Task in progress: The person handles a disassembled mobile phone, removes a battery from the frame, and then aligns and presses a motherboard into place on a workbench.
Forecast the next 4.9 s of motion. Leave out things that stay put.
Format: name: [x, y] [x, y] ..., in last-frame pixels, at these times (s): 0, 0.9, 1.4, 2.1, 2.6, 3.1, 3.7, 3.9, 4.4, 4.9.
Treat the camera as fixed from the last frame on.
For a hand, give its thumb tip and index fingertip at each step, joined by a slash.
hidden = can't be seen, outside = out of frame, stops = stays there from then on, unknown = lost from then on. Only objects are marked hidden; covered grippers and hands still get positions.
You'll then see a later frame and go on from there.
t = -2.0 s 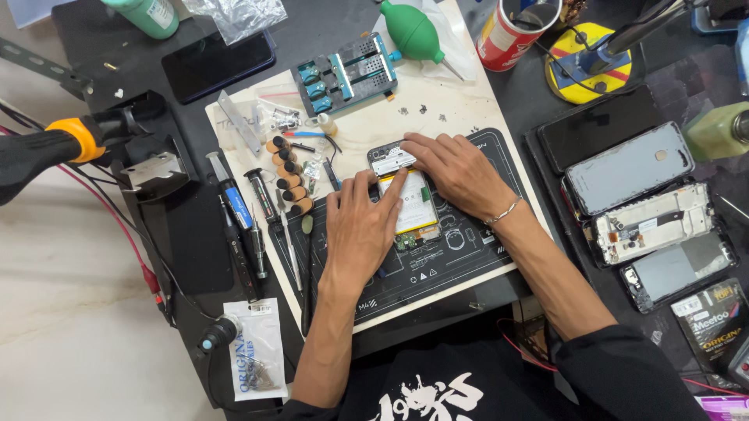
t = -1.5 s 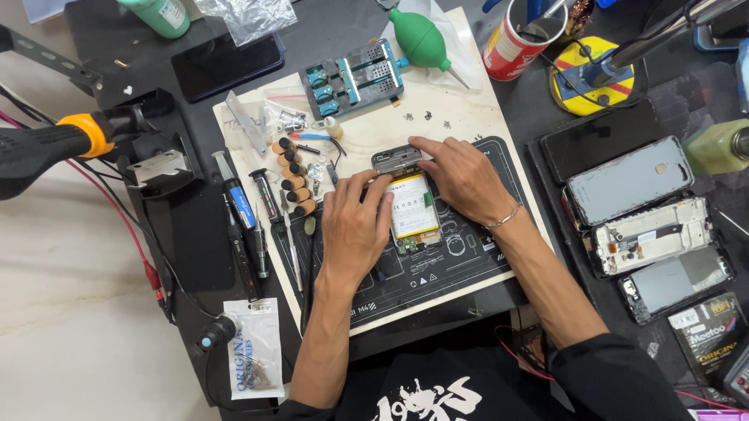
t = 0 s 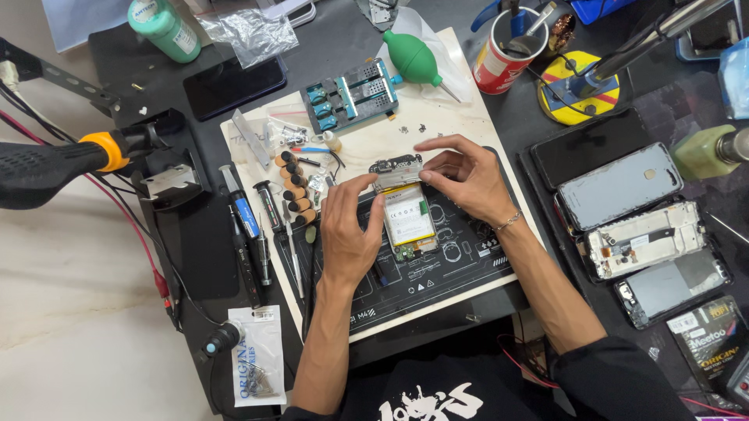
small phone motherboard with silver shields: [397, 171] [418, 185] [441, 195] [540, 210] [621, 224] [666, 249] [663, 243] [661, 244] [656, 239] [655, 240]
left hand: [380, 198]/[372, 178] [408, 203]/[409, 188] [444, 197]/[440, 181] [570, 218]/[569, 205] [671, 237]/[684, 216] [669, 262]/[701, 220] [669, 258]/[689, 208] [670, 256]/[692, 205] [677, 251]/[694, 192] [674, 253]/[688, 194]
right hand: [425, 177]/[425, 148] [453, 199]/[448, 180] [458, 214]/[447, 176] [604, 222]/[612, 206] [708, 263]/[722, 250] outside [738, 280]/outside [733, 278]/outside [722, 278]/outside [719, 279]/outside

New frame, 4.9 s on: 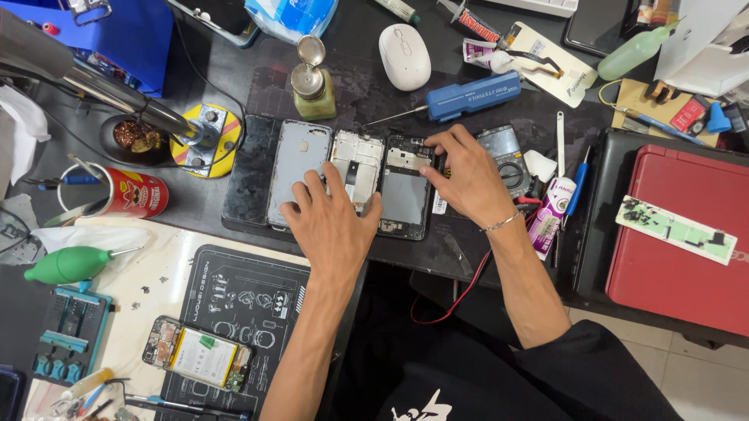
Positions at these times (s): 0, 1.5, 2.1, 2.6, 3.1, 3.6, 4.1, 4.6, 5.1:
small phone motherboard with silver shields: [408, 154] [416, 150] [464, 138] stops
left hand: [375, 197]/[324, 167] [351, 202]/[330, 185] [233, 285]/[238, 297] [166, 405]/[159, 398] [180, 407]/[155, 395] [174, 409]/[153, 395] [175, 402]/[155, 397] [187, 393]/[171, 390] [194, 398]/[185, 397]
right hand: [423, 172]/[429, 146] [428, 159]/[432, 141] [349, 225]/[355, 230] [215, 366]/[194, 357] [228, 369]/[150, 368] [239, 379]/[160, 368] [241, 378]/[178, 358] [219, 384]/[183, 374] [237, 375]/[205, 372]

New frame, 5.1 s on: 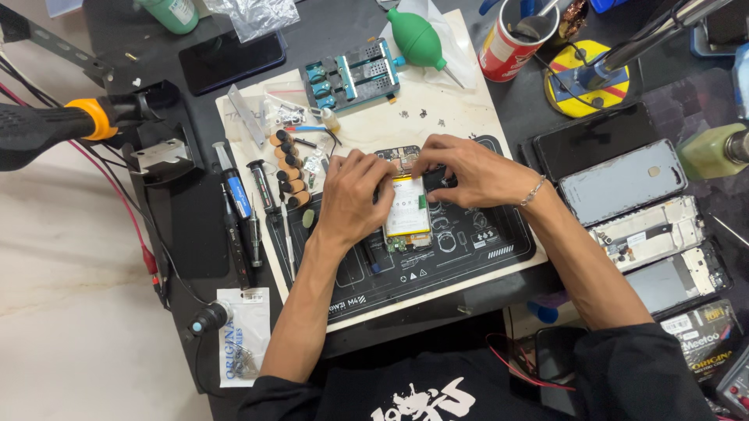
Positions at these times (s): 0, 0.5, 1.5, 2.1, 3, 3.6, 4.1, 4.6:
left hand: [390, 181]/[390, 174] [427, 205]/[403, 202] [421, 195]/[409, 196] [422, 194]/[413, 192] [424, 196]/[412, 199] [424, 195]/[415, 196] [423, 195]/[413, 198] [415, 193]/[406, 198]
right hand: [429, 206]/[414, 176] [431, 231]/[402, 141] [434, 243]/[409, 139] [437, 244]/[407, 138] [433, 250]/[411, 138] [435, 246]/[412, 138] [434, 250]/[411, 141] [432, 186]/[422, 133]

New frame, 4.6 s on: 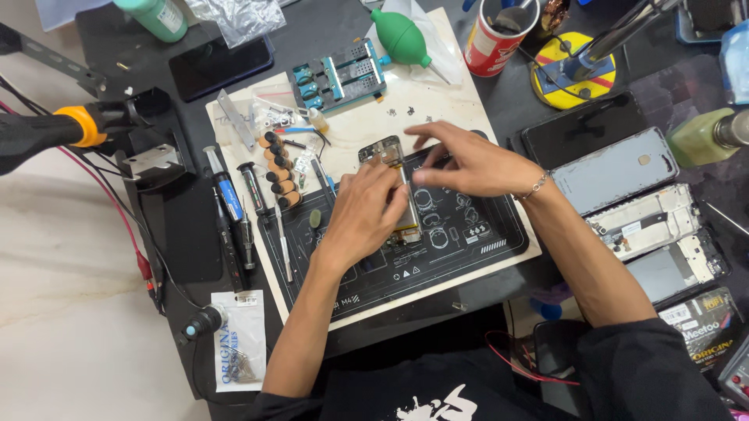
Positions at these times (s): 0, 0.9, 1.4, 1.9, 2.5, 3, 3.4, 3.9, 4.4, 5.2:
white phone battery with yellow edges: [405, 205] [402, 178] [405, 182] [404, 186] [407, 190] [405, 191] [404, 196] [394, 184] stops
open phone frame with copper flex cables: [396, 188] [401, 170] [405, 175] [403, 180] [412, 180] stops
left hand: [404, 191]/[395, 195] [399, 183]/[394, 183] [402, 182]/[397, 191] [400, 188]/[410, 183] [403, 186]/[403, 194] [401, 185]/[394, 190] [413, 206]/[391, 178] [403, 190]/[390, 149] [405, 196]/[390, 145] [405, 197]/[394, 151]
right hand: [420, 182]/[410, 132] [403, 166]/[393, 144] [402, 169]/[387, 157] [401, 176]/[381, 163] [412, 173]/[386, 165] [405, 179]/[383, 158] [403, 181]/[387, 153] [402, 177]/[388, 152] [408, 178]/[390, 161] [409, 182]/[390, 165]

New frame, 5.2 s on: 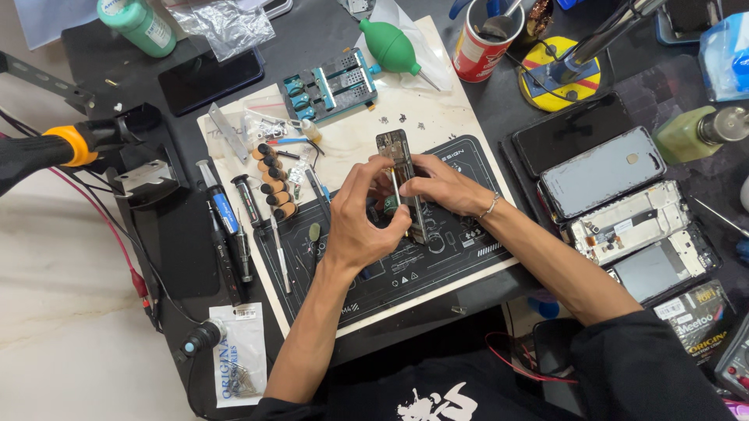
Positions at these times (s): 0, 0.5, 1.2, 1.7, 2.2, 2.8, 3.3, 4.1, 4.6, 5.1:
white phone battery with yellow edges: [394, 199] [407, 213] [409, 220] [413, 219] [412, 223] [412, 222] [403, 209] [377, 186] [378, 186] [383, 191]
open phone frame with copper flex cables: [406, 187] [413, 196] [413, 202] [417, 201] [416, 203] [415, 203] [410, 189] [416, 172] [423, 169] [424, 175]
left hand: [403, 206]/[390, 161] [389, 191]/[394, 175] [393, 189]/[389, 190] [395, 193]/[400, 183] [389, 196]/[392, 186] [395, 195]/[394, 191] [390, 189]/[382, 164] [377, 185]/[367, 149] [371, 180]/[363, 147] [370, 182]/[372, 149]
right hand: [406, 190]/[385, 174] [419, 203]/[384, 190] [419, 212]/[385, 201] [426, 210]/[385, 198] [421, 220]/[390, 197] [417, 219]/[391, 200] [409, 203]/[375, 163] [420, 181]/[384, 143] [431, 163]/[390, 140] [433, 178]/[387, 140]

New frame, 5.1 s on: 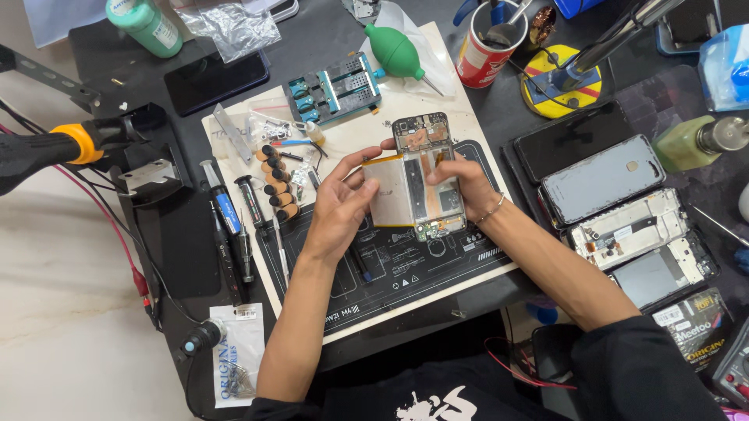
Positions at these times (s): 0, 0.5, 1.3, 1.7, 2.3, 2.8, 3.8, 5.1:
white phone battery with yellow edges: [387, 192] [382, 193] [358, 184] [354, 183] [358, 184] [362, 185] [407, 163] [414, 198]
open phone frame with copper flex cables: [429, 175] [419, 181] [404, 188] [395, 189] [401, 193] [402, 205] stops
left hand: [375, 182]/[377, 150] [370, 181]/[376, 153] [346, 168]/[351, 137] [339, 169]/[343, 139] [345, 168]/[345, 142] [351, 168]/[349, 144] [328, 170]/[383, 164] [395, 196]/[400, 185]
right hand: [438, 180]/[392, 142] [420, 188]/[388, 144] [414, 169]/[403, 156] [409, 182]/[402, 156] [418, 175]/[430, 176] [420, 181]/[427, 180] [413, 171]/[400, 166] [425, 199]/[411, 185]

